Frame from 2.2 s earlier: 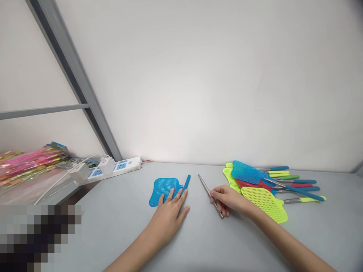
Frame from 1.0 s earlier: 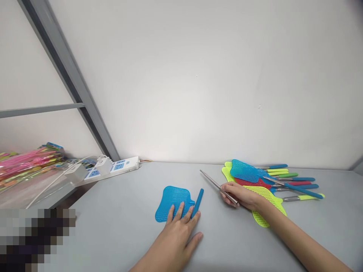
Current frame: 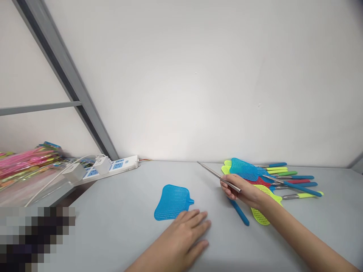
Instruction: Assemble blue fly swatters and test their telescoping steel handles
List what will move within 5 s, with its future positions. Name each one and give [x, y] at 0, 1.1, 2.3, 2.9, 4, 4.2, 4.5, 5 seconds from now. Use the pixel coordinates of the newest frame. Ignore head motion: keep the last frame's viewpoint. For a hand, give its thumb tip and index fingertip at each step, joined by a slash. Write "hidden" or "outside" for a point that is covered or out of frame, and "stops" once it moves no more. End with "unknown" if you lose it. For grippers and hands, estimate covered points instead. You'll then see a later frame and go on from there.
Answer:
blue mesh fly swatter head: [173, 202] hidden [179, 210] [182, 212] [182, 214] [182, 213] [182, 212] [186, 218]
steel telescoping rod: [219, 177] [222, 182] [218, 189] stops
right hand: [220, 179]/[226, 190] [224, 183]/[230, 196] [224, 193]/[218, 198] [225, 194]/[221, 198] [226, 196]/[223, 197] [225, 196]/[223, 194] [226, 196]/[225, 196] [231, 195]/[232, 200]

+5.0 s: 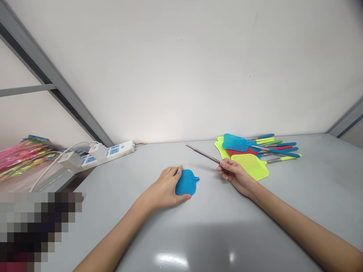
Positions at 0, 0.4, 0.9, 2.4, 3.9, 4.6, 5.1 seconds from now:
blue mesh fly swatter head: [183, 184] [183, 185] [179, 191] [177, 186] [172, 191] [178, 197] [184, 196]
steel telescoping rod: [209, 157] [210, 156] [213, 165] [214, 163] [212, 169] [217, 168] [221, 164]
left hand: [190, 197]/[185, 166] [191, 199]/[187, 170] [191, 196]/[186, 174] [186, 177]/[178, 169] [184, 173]/[176, 174] [188, 175]/[182, 178] [188, 174]/[186, 176]
right hand: [221, 162]/[223, 167] [224, 160]/[224, 164] [227, 155]/[224, 158] [228, 155]/[227, 159] [223, 162]/[217, 164] [225, 161]/[221, 164] [234, 150]/[225, 158]

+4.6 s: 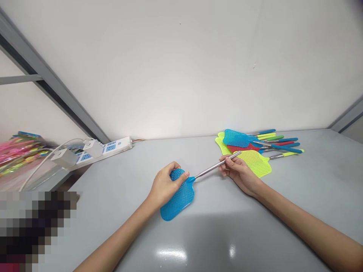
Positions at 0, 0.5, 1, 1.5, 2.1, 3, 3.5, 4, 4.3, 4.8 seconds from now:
blue mesh fly swatter head: [178, 195] [184, 194] [182, 173] [179, 176] [184, 183] [186, 185] [185, 181] [181, 178] [181, 180] [181, 184]
steel telescoping rod: [218, 165] [222, 161] [226, 154] [223, 174] [226, 176] [229, 176] [228, 171] [227, 172] stops
left hand: [188, 172]/[182, 175] [188, 171]/[185, 174] [181, 161]/[185, 160] [180, 162]/[185, 165] [184, 167]/[186, 172] [186, 168]/[189, 173] [184, 167]/[192, 169] [177, 160]/[190, 159] [174, 158]/[183, 155] [178, 161]/[186, 160]
right hand: [226, 158]/[222, 160] [235, 146]/[226, 154] [240, 144]/[234, 149] [239, 171]/[255, 180] [238, 173]/[244, 185] [239, 172]/[243, 183] [239, 166]/[241, 176] [238, 168]/[243, 180] [238, 169]/[240, 180] [237, 170]/[239, 181]

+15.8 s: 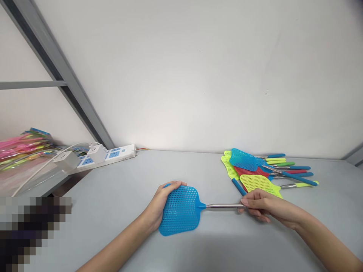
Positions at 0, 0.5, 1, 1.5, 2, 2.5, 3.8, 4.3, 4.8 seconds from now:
blue mesh fly swatter head: [180, 210] [180, 210] [180, 210] [182, 212] [183, 213] [169, 208] [155, 215] stops
steel telescoping rod: [228, 206] [228, 206] [228, 206] [231, 206] [232, 206] [222, 210] [209, 194] [209, 191] [211, 194]
blue handle grip sleeve: [242, 192] [242, 192] [242, 192] [242, 192] [242, 192] [242, 192] [237, 184] [246, 183] [247, 184]
left hand: [182, 182]/[186, 186] [182, 181]/[186, 186] [182, 181]/[186, 186] [183, 183]/[185, 188] [184, 184]/[186, 190] [200, 209]/[204, 197] [196, 202]/[197, 209] stops
right hand: [242, 202]/[243, 216] [241, 201]/[242, 216] [241, 201]/[242, 216] [243, 203]/[245, 216] [245, 202]/[245, 215] [237, 207]/[234, 222] [245, 185]/[245, 190] [250, 178]/[256, 187] [251, 181]/[249, 186]

